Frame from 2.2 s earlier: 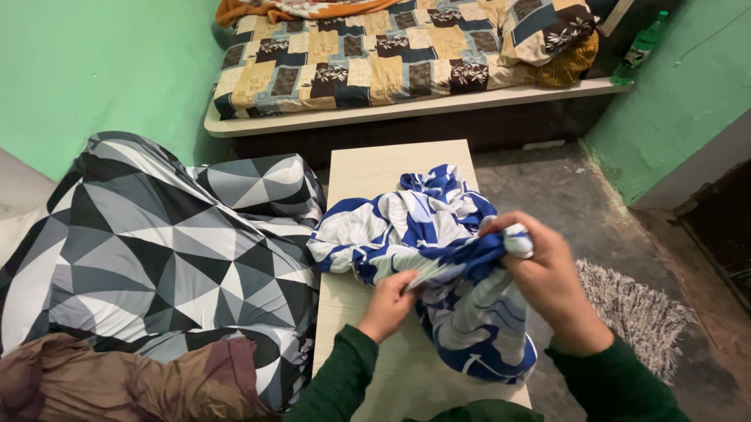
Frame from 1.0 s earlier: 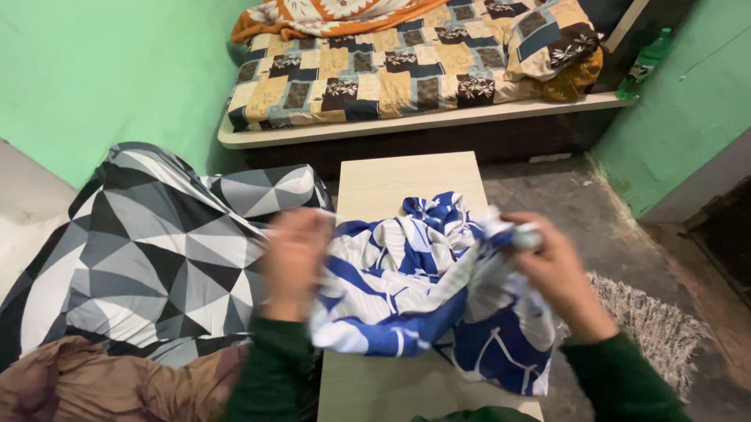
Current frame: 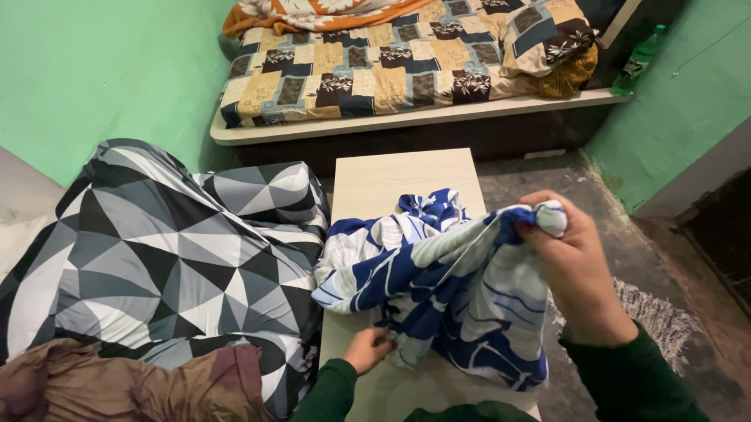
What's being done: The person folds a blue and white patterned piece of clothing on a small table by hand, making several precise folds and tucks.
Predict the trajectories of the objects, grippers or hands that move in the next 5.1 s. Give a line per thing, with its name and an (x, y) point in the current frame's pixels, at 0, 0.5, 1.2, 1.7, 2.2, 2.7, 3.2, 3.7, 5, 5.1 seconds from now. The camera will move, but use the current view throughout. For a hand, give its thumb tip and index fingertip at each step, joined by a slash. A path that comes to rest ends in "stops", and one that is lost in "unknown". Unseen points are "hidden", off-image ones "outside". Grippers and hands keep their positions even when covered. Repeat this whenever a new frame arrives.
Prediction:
blue and white patterned garment: (446, 284) (475, 247) (439, 293) (439, 268) (434, 263) (448, 279) (414, 270) (402, 281) (427, 308) (411, 297)
left hand: (394, 344)/(387, 345) (278, 205)/(291, 201) (422, 206)/(422, 219) (409, 181)/(420, 182) (428, 284)/(413, 265) (388, 190)/(418, 198) (260, 119)/(296, 98) (385, 152)/(403, 163) (389, 209)/(402, 190) (354, 188)/(366, 169)
right hand: (518, 228)/(514, 214) (600, 183)/(606, 171) (451, 249)/(453, 212) (425, 288)/(419, 286) (478, 202)/(455, 198) (461, 221)/(444, 221) (452, 268)/(454, 259) (403, 250)/(404, 224) (441, 254)/(432, 230) (440, 285)/(433, 268)

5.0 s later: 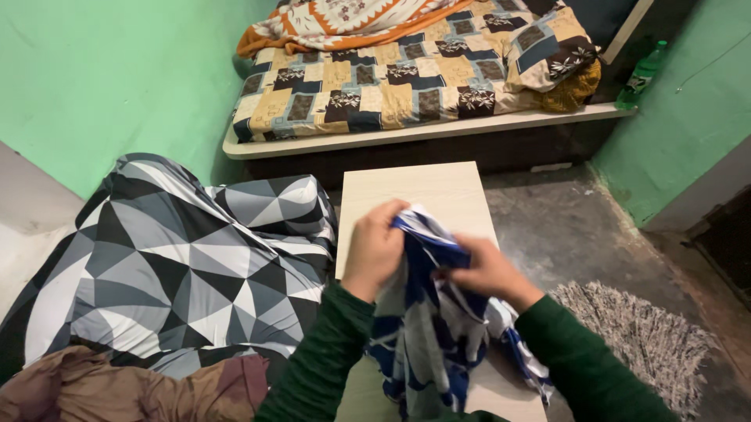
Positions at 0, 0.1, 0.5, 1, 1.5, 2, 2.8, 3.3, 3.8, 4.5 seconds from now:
blue and white patterned garment: (432, 322) (416, 311) (407, 308) (441, 327) (408, 311) (417, 334) (430, 323) (431, 329) (429, 311) (434, 328)
left hand: (393, 223)/(406, 205) (359, 204)/(371, 184) (287, 190)/(283, 169) (455, 254)/(455, 234) (288, 181)/(301, 177) (479, 314)/(472, 261) (397, 267)/(388, 222) (421, 254)/(428, 249) (262, 206)/(274, 206) (450, 265)/(459, 257)
right hand: (446, 268)/(437, 244) (445, 299)/(438, 282) (522, 320)/(526, 316) (474, 251)/(469, 231) (489, 303)/(491, 303) (463, 275)/(477, 274) (509, 283)/(495, 258) (488, 288)/(480, 268) (597, 254)/(591, 241) (482, 270)/(480, 256)

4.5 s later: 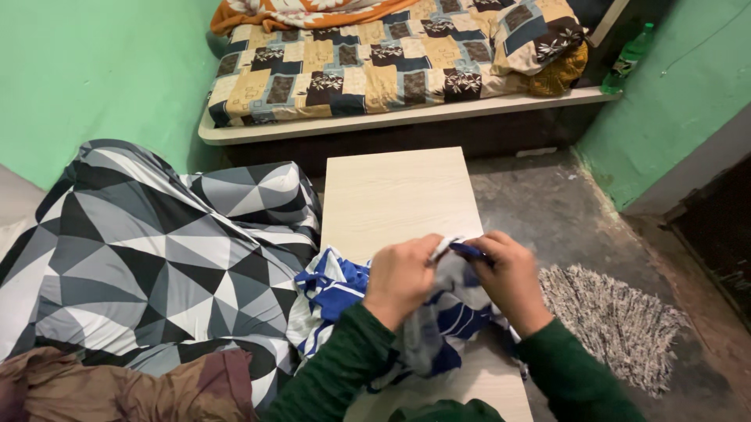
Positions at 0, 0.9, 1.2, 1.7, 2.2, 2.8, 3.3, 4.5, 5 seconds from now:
blue and white patterned garment: (422, 319) (395, 294) (424, 287) (422, 319) (423, 312) (411, 316) (412, 327) (430, 316) (354, 320)
left hand: (438, 256)/(448, 247) (240, 200)/(262, 220) (352, 225)/(362, 216) (454, 269)/(441, 234) (397, 239)/(403, 237) (418, 248)/(415, 251) (417, 264)/(405, 248) (433, 285)/(429, 289) (337, 280)/(337, 280)
right hand: (471, 258)/(468, 244) (552, 232)/(531, 228) (521, 192)/(476, 196) (461, 257)/(441, 234) (495, 247)/(486, 235) (448, 291)/(447, 239) (450, 294)/(449, 291) (443, 314)/(447, 305) (396, 312)/(409, 324)

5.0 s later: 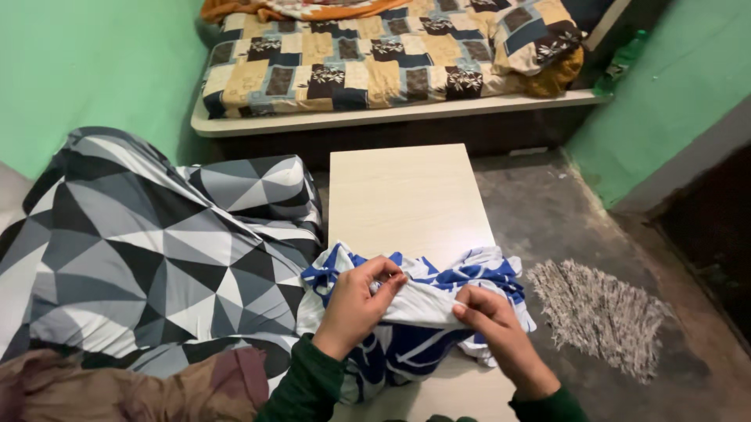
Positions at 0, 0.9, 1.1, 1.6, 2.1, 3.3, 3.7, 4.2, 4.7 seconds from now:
blue and white patterned garment: (417, 316) (380, 316) (376, 313) (392, 309) (395, 315) (397, 317) (396, 312) (389, 315) (391, 316)
left hand: (402, 276)/(398, 276) (378, 269)/(377, 267) (348, 251)/(347, 249) (356, 244)/(356, 247) (402, 265)/(406, 261) (356, 287)/(357, 278) (347, 261)/(343, 265) (358, 249)/(355, 250) (400, 286)/(408, 262)
right hand: (456, 307)/(469, 319) (403, 282)/(412, 291) (407, 277)/(414, 290) (459, 267)/(458, 271) (418, 285)/(409, 276) (483, 257)/(480, 259) (484, 263)/(480, 264) (408, 293)/(410, 299) (416, 284)/(416, 281)

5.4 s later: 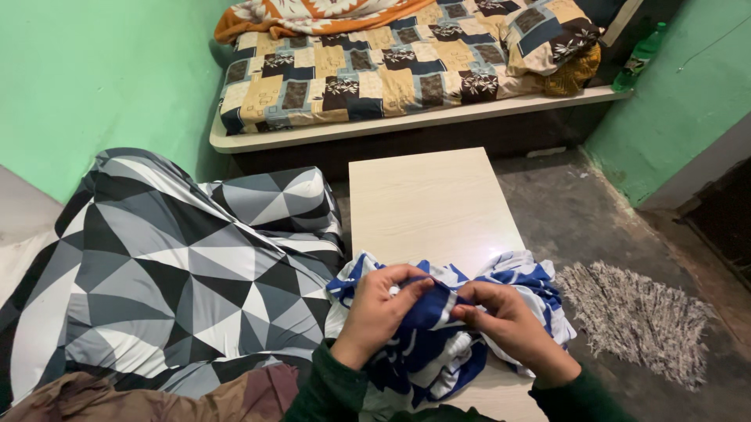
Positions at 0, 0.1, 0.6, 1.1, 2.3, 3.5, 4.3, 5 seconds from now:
left hand: (428, 284)/(433, 286) (416, 273)/(420, 275) (372, 248)/(376, 249) (451, 296)/(445, 268) (378, 254)/(392, 255) (421, 277)/(424, 280) (353, 255)/(367, 263) (432, 293)/(421, 273)
right hand: (459, 310)/(454, 312) (459, 309)/(456, 313) (468, 300)/(463, 300) (455, 307)/(442, 305) (474, 311)/(475, 309) (480, 284)/(472, 288) (484, 287)/(485, 293) (455, 300)/(455, 304)

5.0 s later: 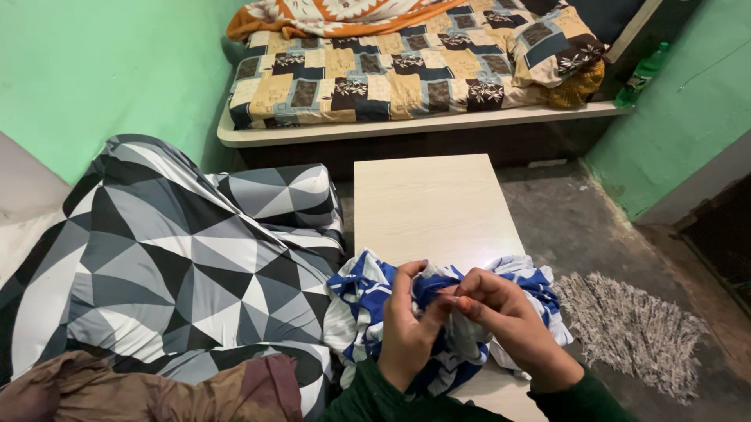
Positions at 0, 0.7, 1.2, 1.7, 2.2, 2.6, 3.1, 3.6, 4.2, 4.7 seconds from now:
left hand: (441, 290)/(429, 270) (392, 267)/(397, 268) (425, 281)/(428, 282) (462, 307)/(457, 284) (424, 289)/(425, 287) (422, 282)/(420, 287) (446, 301)/(427, 304) (413, 281)/(388, 288) (427, 284)/(421, 283) (453, 301)/(447, 267)
right hand: (462, 299)/(461, 303) (470, 296)/(474, 304) (445, 314)/(446, 315) (464, 300)/(456, 296) (465, 310)/(467, 310) (458, 324)/(460, 322) (476, 310)/(467, 309) (483, 313)/(477, 308) (462, 317)/(474, 326) (470, 312)/(471, 313)

